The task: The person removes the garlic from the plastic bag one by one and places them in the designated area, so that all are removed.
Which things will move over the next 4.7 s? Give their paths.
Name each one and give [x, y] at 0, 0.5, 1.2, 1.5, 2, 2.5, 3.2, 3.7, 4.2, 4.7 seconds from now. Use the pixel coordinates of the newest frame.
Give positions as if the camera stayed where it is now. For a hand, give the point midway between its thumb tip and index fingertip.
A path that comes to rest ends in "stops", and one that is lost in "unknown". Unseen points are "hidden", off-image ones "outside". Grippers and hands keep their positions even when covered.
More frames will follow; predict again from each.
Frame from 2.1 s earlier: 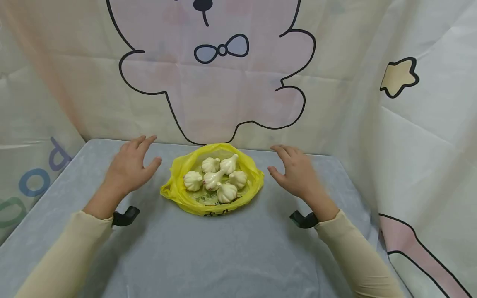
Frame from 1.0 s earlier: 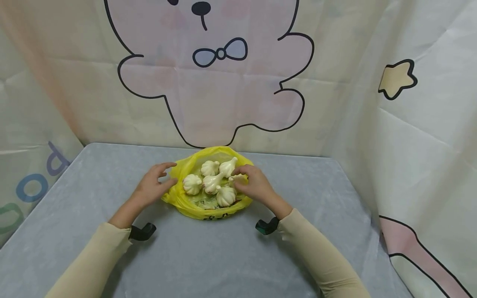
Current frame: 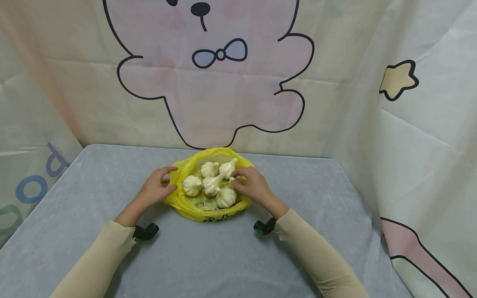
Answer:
white garlic bulb: [236, 184] [235, 181] [242, 172] [252, 169] [270, 171] [275, 176] [274, 179] stops
right hand: [235, 181] [239, 173] [249, 162] [259, 158] [278, 160] [283, 166] [280, 170] [278, 170] [274, 171] [272, 172]

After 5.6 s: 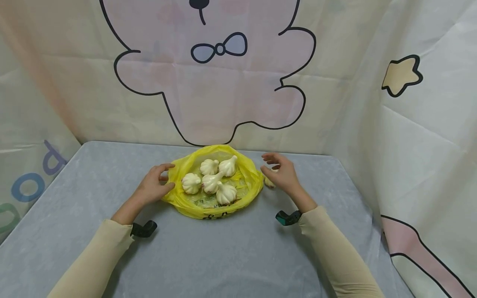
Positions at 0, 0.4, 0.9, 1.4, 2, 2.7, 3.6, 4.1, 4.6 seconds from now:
white garlic bulb: [226, 194] [226, 194] [226, 194] [226, 194] [224, 196] [225, 192] [230, 181] [246, 172] [271, 167]
right hand: [265, 162] [251, 165] [235, 175] [227, 183] [222, 187] [224, 181] [233, 169] [250, 160] [277, 155]

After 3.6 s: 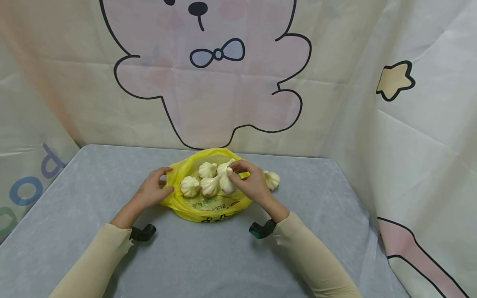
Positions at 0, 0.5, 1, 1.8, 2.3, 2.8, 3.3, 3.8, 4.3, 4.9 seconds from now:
white garlic bulb: [228, 183] [244, 174] [269, 169] [288, 178] [287, 181] stops
right hand: [231, 172] [248, 163] [275, 157] [295, 168] [292, 172] [290, 174] [290, 174] [291, 173] [289, 165] [272, 157]

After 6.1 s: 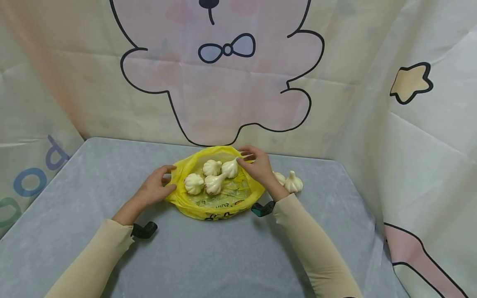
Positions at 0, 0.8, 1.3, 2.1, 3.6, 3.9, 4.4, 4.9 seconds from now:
white garlic bulb: [230, 169] [230, 169] [230, 168] [232, 168] [271, 179] [275, 187] [276, 195] [273, 197]
right hand: [241, 155] [237, 158] [237, 159] [241, 158] [280, 167] [284, 176] [285, 184] [281, 186]

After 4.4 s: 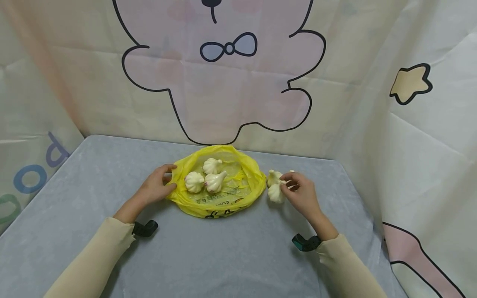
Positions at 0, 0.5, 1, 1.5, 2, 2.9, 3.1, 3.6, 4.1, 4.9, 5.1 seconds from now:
right hand: [285, 183] [281, 185] [278, 183] [279, 182] [276, 181] [262, 175] [254, 173] [237, 172] [228, 172] stops

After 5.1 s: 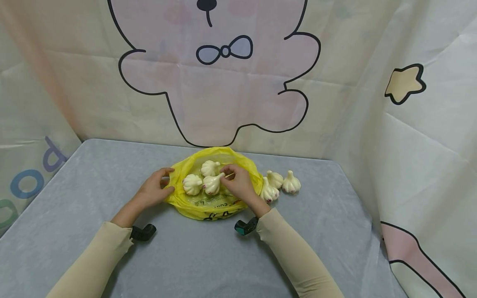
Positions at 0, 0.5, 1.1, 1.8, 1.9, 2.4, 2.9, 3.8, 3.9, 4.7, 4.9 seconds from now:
white garlic bulb: [212, 185] [214, 185] [220, 182] [232, 180] [234, 179] [247, 177] [263, 178] [288, 188] [290, 189] [289, 195] [288, 197]
right hand: [223, 176] [223, 175] [228, 171] [238, 169] [240, 168] [256, 165] [272, 166] [298, 176] [298, 177] [296, 184] [295, 186]

